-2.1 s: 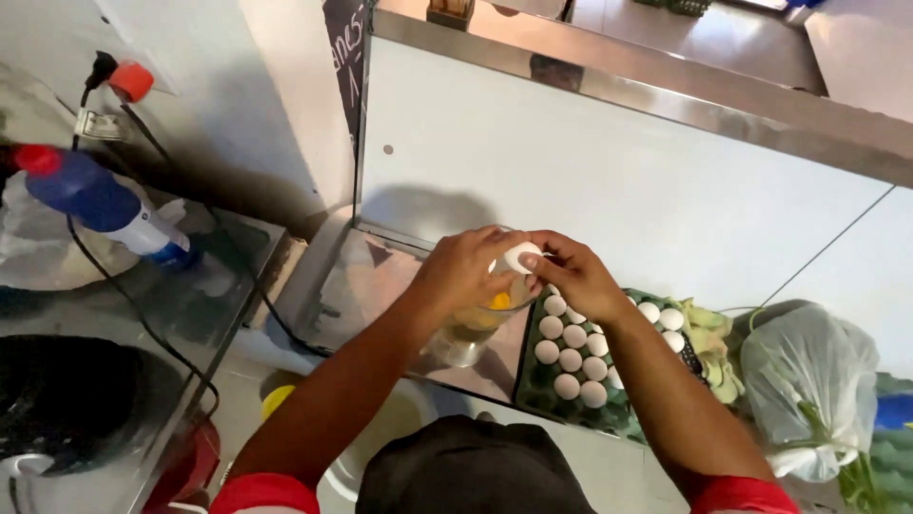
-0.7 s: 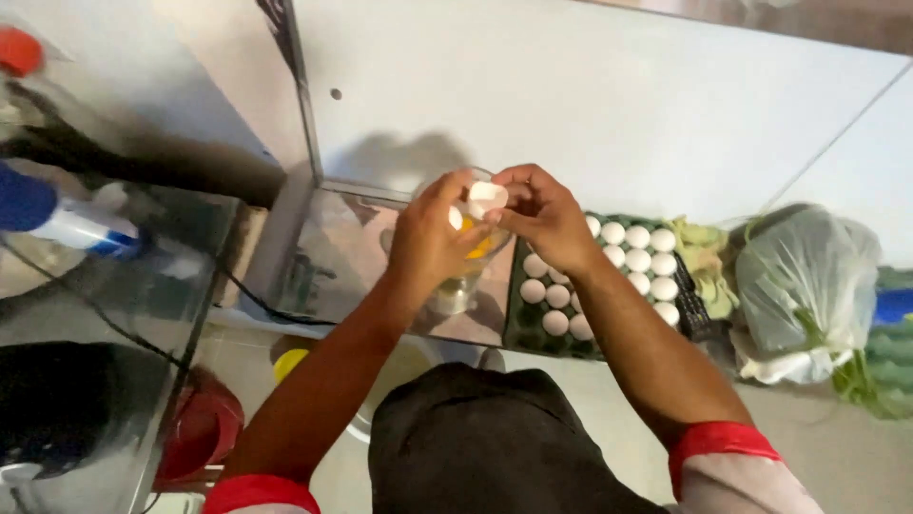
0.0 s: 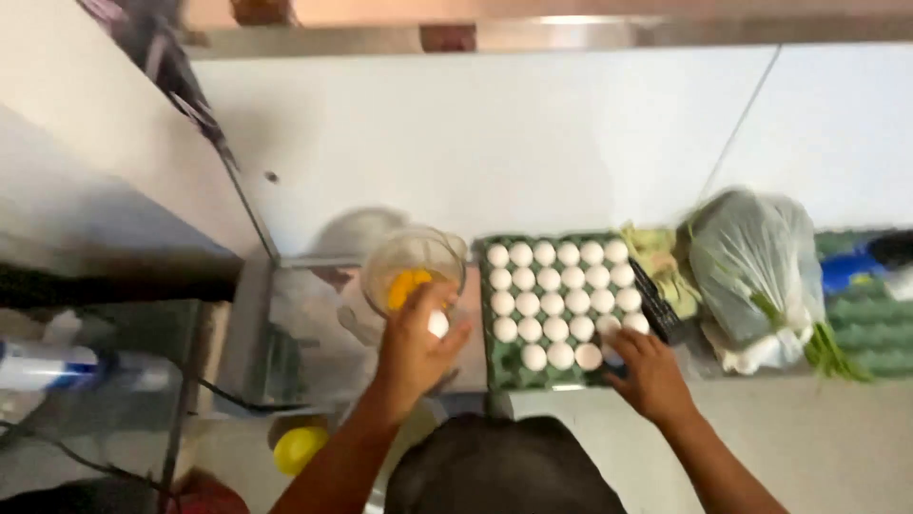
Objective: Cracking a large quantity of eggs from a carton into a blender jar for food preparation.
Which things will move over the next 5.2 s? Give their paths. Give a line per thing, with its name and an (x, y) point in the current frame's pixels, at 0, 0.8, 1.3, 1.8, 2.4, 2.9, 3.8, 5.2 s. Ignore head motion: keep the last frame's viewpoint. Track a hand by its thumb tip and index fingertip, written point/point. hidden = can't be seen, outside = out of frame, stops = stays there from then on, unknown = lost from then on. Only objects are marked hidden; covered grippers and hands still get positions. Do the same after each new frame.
white egg: (437, 324) (386, 339) (387, 325) hidden hidden (382, 273) (439, 313) (390, 284)
white egg: (612, 353) (510, 280) (457, 282) (422, 256) (423, 259) (417, 248) (595, 350) (595, 350)
white egg: hidden (643, 359) (643, 359) (643, 359) (643, 359) (643, 359) (642, 347) (407, 274)
left hand: (470, 319)/(456, 290) (426, 332)/(405, 306) (421, 316)/(409, 290) (418, 278)/(418, 237) (397, 284)/(408, 255) (429, 272)/(405, 241) (479, 314)/(472, 294) (423, 284)/(416, 244)
right hand: (606, 378)/(603, 336) (509, 295)/(513, 264) (455, 299)/(455, 268) (421, 261)/(409, 240) (430, 270)/(412, 241) (420, 284)/(427, 238) (615, 370)/(615, 326) (425, 258)/(416, 247)

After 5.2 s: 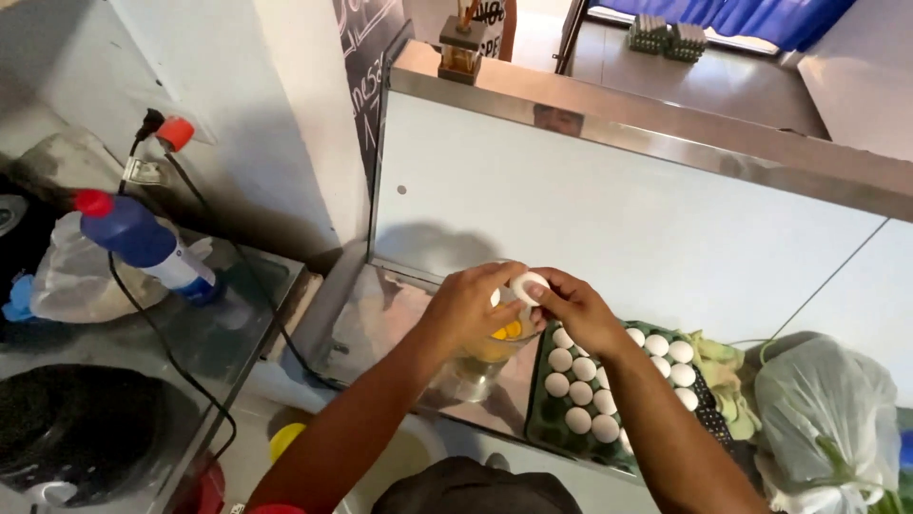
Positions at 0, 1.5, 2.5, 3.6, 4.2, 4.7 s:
white egg: (494, 297) hidden (506, 327) (489, 359) (482, 367) (471, 346)
white egg: (529, 287) (517, 276) (753, 416) (689, 443) (645, 427) (645, 427)
white egg: (685, 398) (685, 398) (685, 398) (685, 398) (693, 423) (648, 369)
left hand: (521, 307)/(527, 272) (490, 294)/(505, 265) (539, 335)/(537, 304) (517, 365)/(513, 338) (512, 372)/(507, 346) (509, 351)/(498, 326)
right hand: (530, 286)/(519, 277) (535, 298)/(525, 267) (713, 421)/(752, 410) (668, 459)/(688, 435) (673, 464)/(685, 407) (644, 385)/(651, 352)

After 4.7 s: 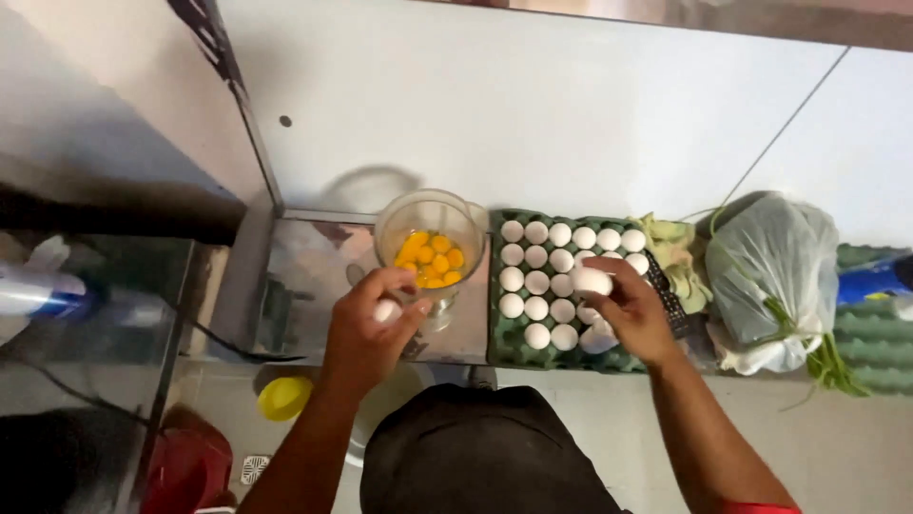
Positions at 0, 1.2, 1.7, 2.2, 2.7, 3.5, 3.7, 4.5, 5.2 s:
white egg: (385, 310) hidden (446, 254) (445, 259) (431, 268) (404, 257) (424, 253) (427, 244) (430, 236)
white egg: (592, 280) (439, 213) (545, 226) (606, 331) (591, 342) hidden hidden hidden hidden
white egg: (614, 312) (614, 312) (614, 312) (614, 312) (613, 316) (480, 252) (473, 229) (443, 220) (455, 216)
left hand: (430, 305)/(414, 278) (399, 238)/(425, 205) (493, 267)/(466, 201) (484, 262)/(468, 223) (472, 263)/(454, 227) (441, 255)/(427, 227) (453, 257)/(456, 211) (430, 240)/(447, 200) (473, 245)/(447, 204)
right hand: (591, 295)/(595, 258) (457, 231)/(439, 196) (537, 252)/(558, 206) (599, 353)/(610, 322) (604, 329)/(614, 302) (483, 268)/(482, 224) (470, 251)/(465, 205) (443, 229)/(435, 204) (464, 235)/(465, 192)

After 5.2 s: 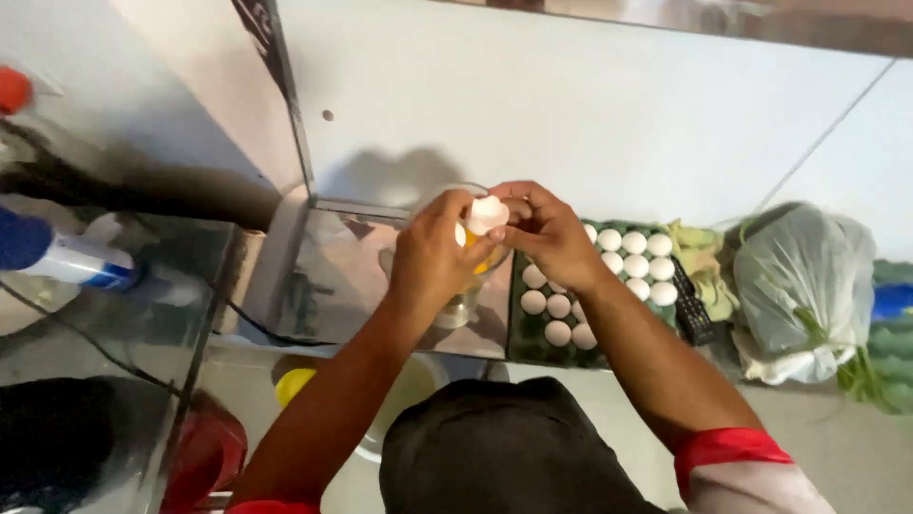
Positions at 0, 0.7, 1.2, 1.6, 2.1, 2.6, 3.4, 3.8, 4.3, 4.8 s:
white egg: (459, 234) (487, 252) (425, 254) (435, 250) (452, 245) (456, 246) (462, 248) (464, 241) (430, 254) (419, 251)
white egg: (486, 214) (625, 338) (620, 334) (620, 334) (620, 334) (620, 334) (620, 334) hidden hidden hidden
white egg: (608, 317) (608, 317) (635, 296) (521, 238) (486, 224) (481, 217) (648, 261) (625, 339) stops
white egg: (583, 336) (583, 336) (583, 336) (583, 336) (583, 336) (583, 336) (583, 336) (583, 336) (590, 328) (508, 251)
left hand: (500, 244)/(478, 203) (525, 260)/(512, 212) (467, 250)/(444, 215) (471, 244)/(457, 214) (480, 247)/(488, 205) (459, 236)/(472, 208) (514, 252)/(480, 199) (504, 238)/(485, 201) (467, 249)/(450, 220) (457, 246)/(441, 227)
right hand: (493, 234)/(496, 192) (619, 336)/(634, 309) (639, 296)/(632, 280) (512, 260)/(521, 220) (481, 230)/(475, 206) (476, 235)/(472, 199) (631, 286)/(649, 248) (614, 354)/(625, 314) (585, 349)/(595, 317) (506, 266)/(529, 228)

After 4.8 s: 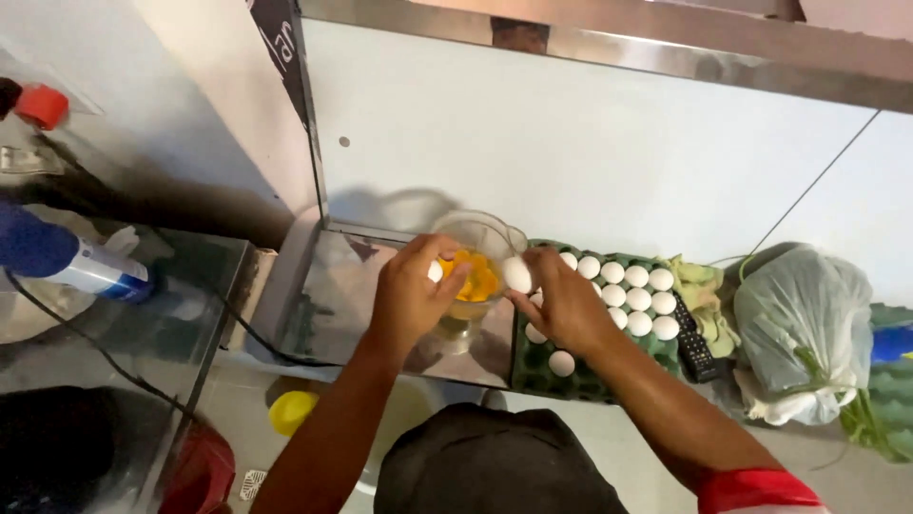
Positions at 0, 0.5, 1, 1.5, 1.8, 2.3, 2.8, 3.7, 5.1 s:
white egg: (434, 271) (455, 260) (459, 262) (452, 263) (448, 264) (441, 265) (451, 289) (530, 279) (486, 239)
white egg: (516, 274) (489, 242) (485, 241) (483, 243) (470, 241) (476, 242) (647, 311) hidden hidden
left hand: (470, 267)/(455, 249) (479, 267)/(490, 224) (477, 257)/(485, 225) (452, 254)/(484, 223) (433, 262)/(461, 228) (484, 261)/(467, 234) (490, 286)/(473, 259) (532, 312)/(520, 238) (469, 262)/(492, 226)
right hand: (515, 288)/(537, 254) (488, 244)/(483, 223) (479, 251)/(473, 224) (486, 262)/(472, 226) (494, 257)/(476, 226) (474, 253)/(470, 223) (640, 321)/(659, 298) (521, 302)/(530, 257) (483, 245)/(480, 227)

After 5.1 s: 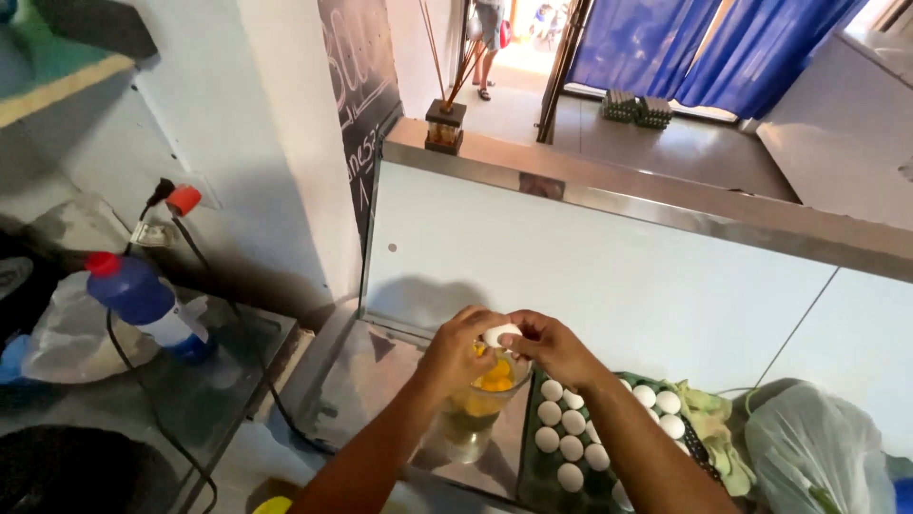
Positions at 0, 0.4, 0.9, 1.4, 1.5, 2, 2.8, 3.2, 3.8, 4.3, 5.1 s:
white egg: (502, 336) (500, 342) (531, 342) (665, 427) (658, 454) hidden hidden hidden hidden hidden hidden
white egg: (571, 477) (571, 477) (571, 477) (571, 477) (571, 477) (577, 483) (515, 473) (471, 387) (488, 350) (479, 351) (505, 348)
white egg: (609, 445) (609, 445) (609, 445) (609, 445) (609, 445) (605, 453) (598, 425) (569, 357) (517, 343) (502, 341) (536, 334)
left hand: (487, 354)/(508, 324) (471, 362)/(501, 337) (529, 364)/(521, 336) (582, 448)/(584, 407) (573, 472)/(585, 437) (567, 494)/(581, 470) (530, 480)/(533, 462) (498, 384)/(494, 370) (512, 364)/(518, 328) (490, 359)/(502, 331) (537, 362)/(528, 320)
right hand: (500, 339)/(498, 326) (509, 355)/(506, 324) (536, 353)/(540, 334) (650, 444)/(672, 410) (655, 476)/(667, 443) (596, 471)/(600, 434) (594, 440)/(597, 406) (566, 374)/(575, 345) (521, 345)/(512, 329) (500, 348)/(494, 327) (540, 344)/(544, 315)

